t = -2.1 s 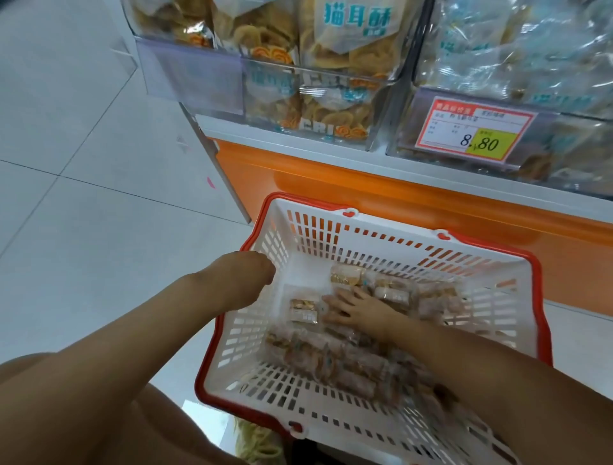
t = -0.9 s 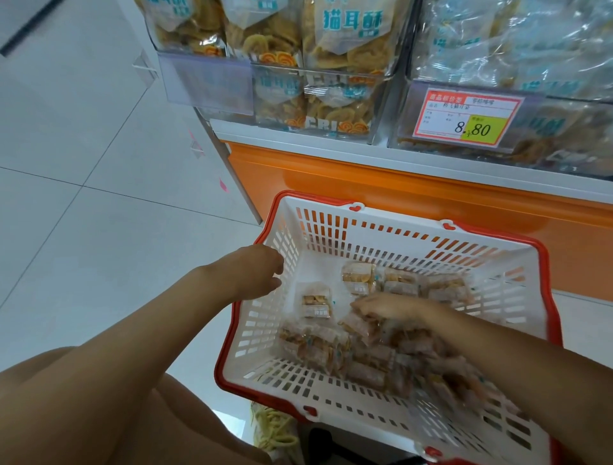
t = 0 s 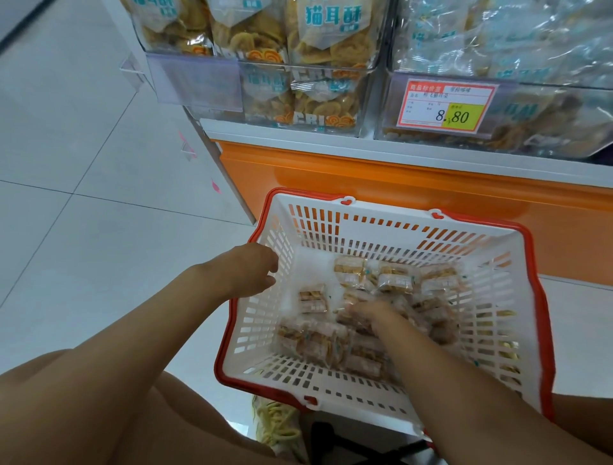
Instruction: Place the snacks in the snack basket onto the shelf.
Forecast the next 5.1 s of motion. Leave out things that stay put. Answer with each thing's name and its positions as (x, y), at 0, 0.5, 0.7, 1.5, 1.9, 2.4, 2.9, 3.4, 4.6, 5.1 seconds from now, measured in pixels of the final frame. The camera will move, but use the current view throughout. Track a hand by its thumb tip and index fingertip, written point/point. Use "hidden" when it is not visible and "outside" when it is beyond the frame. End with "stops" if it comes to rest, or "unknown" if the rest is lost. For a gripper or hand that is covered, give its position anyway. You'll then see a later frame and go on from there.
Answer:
bunch of clear cat-ear crisp packets: (356, 309) (354, 300) (359, 296) (442, 216) (509, 214) (595, 152) outside outside outside outside
left hand: (277, 274)/(279, 261) (284, 276)/(286, 264) (312, 278)/(303, 284) (421, 255)/(456, 216) (486, 257)/(491, 188) (532, 195)/(540, 124) (490, 45)/outside (421, 85)/(451, 41) (396, 115)/(428, 75) (278, 256)/(267, 235)
right hand: (344, 305)/(362, 310) (340, 301)/(348, 306) (347, 300)/(355, 298) (486, 235)/(524, 184) (520, 244)/(564, 169) (544, 223)/outside outside outside outside (377, 257)/(380, 251)

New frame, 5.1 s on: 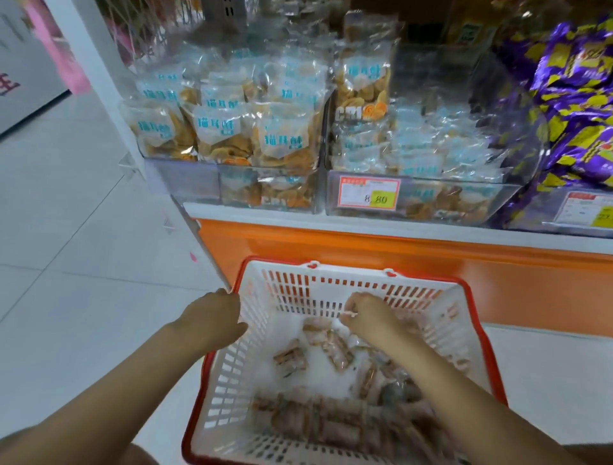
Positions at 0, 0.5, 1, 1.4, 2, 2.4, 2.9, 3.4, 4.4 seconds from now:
bunch of clear cat-ear crisp packets: (328, 341) (319, 330) (320, 328) (314, 334) (351, 275) (368, 260) (400, 243) (437, 125) (361, 116)
left hand: (249, 320)/(239, 301) (246, 319)/(236, 322) (251, 316)/(238, 319) (251, 313)/(243, 312) (326, 295)/(329, 284) (342, 245)/(347, 250) (392, 257)/(392, 238) (366, 174)/(355, 153) (328, 191)/(333, 151)
right hand: (341, 315)/(344, 309) (321, 358)/(317, 318) (328, 340)/(321, 317) (313, 338)/(310, 326) (383, 252)/(368, 242) (378, 269)/(375, 258) (416, 245)/(454, 181) (425, 150)/(431, 130) (370, 105)/(415, 62)

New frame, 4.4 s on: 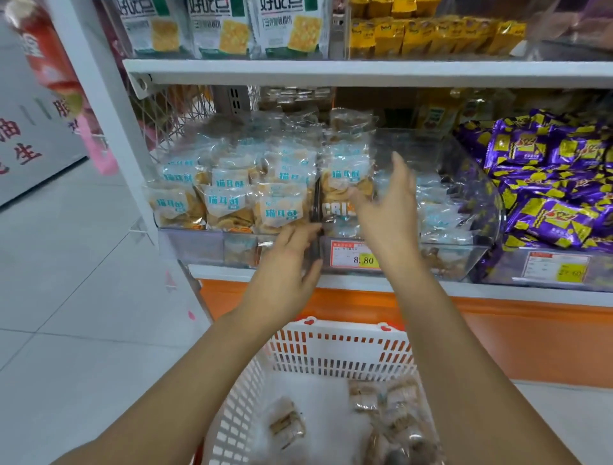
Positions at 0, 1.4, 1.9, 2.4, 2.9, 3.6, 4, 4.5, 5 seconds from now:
bunch of clear cat-ear crisp packets: hidden outside outside (385, 457) (326, 373) (304, 308) (361, 307) (355, 235) (354, 187)
left hand: (321, 256)/(324, 221) (243, 413)/(243, 402) (244, 418)/(238, 406) (247, 427)/(235, 421) (331, 391)/(322, 400) (312, 333)/(318, 314) (367, 349)/(371, 294) (366, 257)/(352, 217) (356, 212)/(354, 188)
right hand: (353, 185)/(388, 152) outside outside outside (338, 389)/(345, 380) (319, 337)/(338, 288) (380, 321)/(379, 292) (383, 255)/(364, 211) (345, 214)/(355, 187)

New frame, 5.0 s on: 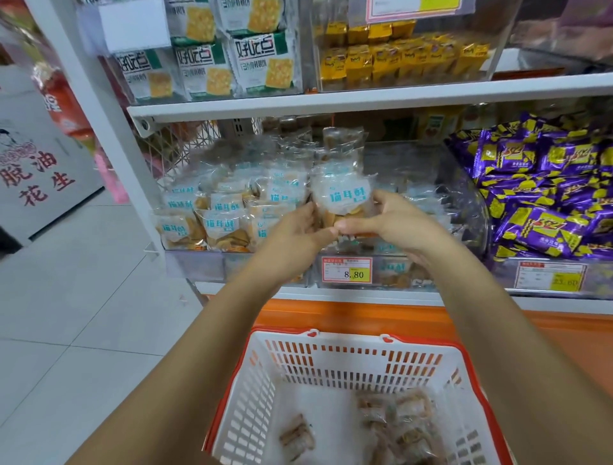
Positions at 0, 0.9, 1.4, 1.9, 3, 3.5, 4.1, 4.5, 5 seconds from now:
bunch of clear cat-ear crisp packets: (342, 203) (337, 194) (337, 205) (338, 205) (338, 216) stops
bunch of clear cat-ear crisp packets: outside outside outside outside outside outside (329, 361) (351, 323) (392, 303)
left hand: (338, 229)/(338, 205) (335, 246)/(340, 188) (358, 253)/(341, 209) (365, 272)/(344, 207) (254, 405)/(243, 411) (251, 402)/(236, 407) (323, 361)/(329, 371) (349, 339)/(363, 324) (400, 325)/(409, 294)
right hand: (328, 231)/(342, 203) (357, 229)/(346, 210) (352, 236)/(356, 204) (358, 242)/(360, 215) outside/(331, 452) outside (326, 363)/(327, 347) (362, 334)/(378, 299) (404, 307)/(410, 279)

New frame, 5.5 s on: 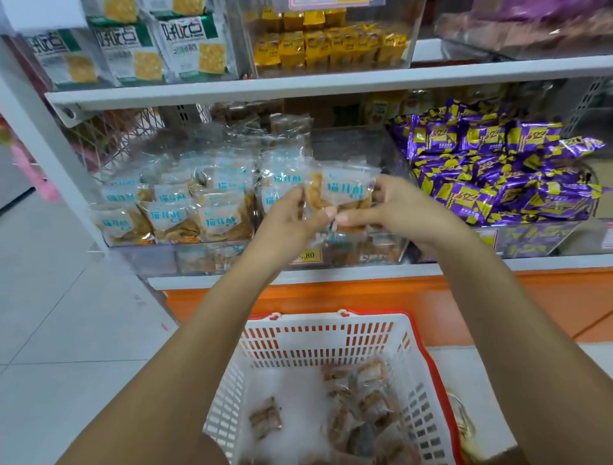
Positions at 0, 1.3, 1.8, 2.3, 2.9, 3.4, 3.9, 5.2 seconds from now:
bunch of clear cat-ear crisp packets: (339, 197) (328, 132) (325, 130) (324, 140) stops
bunch of clear cat-ear crisp packets: outside outside outside outside (368, 462) (352, 438) (313, 384) (304, 344)
left hand: (334, 210)/(335, 199) (307, 196)/(305, 203) (299, 224)/(290, 237) (246, 404)/(242, 392) (236, 407)/(230, 393) (242, 422)/(236, 412) (309, 404)/(315, 339) (277, 351)/(294, 340)
right hand: (336, 220)/(335, 192) (324, 135)/(331, 138) (342, 128)/(345, 138) (347, 396)/(350, 389) outside/(364, 420) (367, 428)/(357, 401) (324, 408)/(308, 383) (334, 379)/(331, 337)

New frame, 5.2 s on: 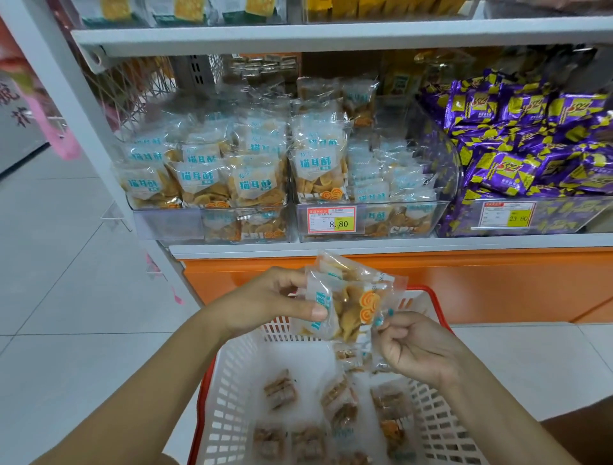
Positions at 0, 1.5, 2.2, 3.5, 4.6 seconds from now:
bunch of clear cat-ear crisp packets: (349, 307) (368, 97) (361, 108) (363, 139) (363, 139)
bunch of clear cat-ear crisp packets: (386, 347) (386, 347) (386, 347) (376, 357) (378, 386)
left hand: (325, 312)/(338, 303) (330, 188)/(332, 183) (325, 190)/(325, 184) (256, 365)/(248, 355) (281, 376)/(278, 364)
right hand: (387, 339)/(373, 302) (353, 99)/(363, 108) (363, 128)/(364, 123) (378, 369)/(380, 336) (383, 394)/(381, 392)

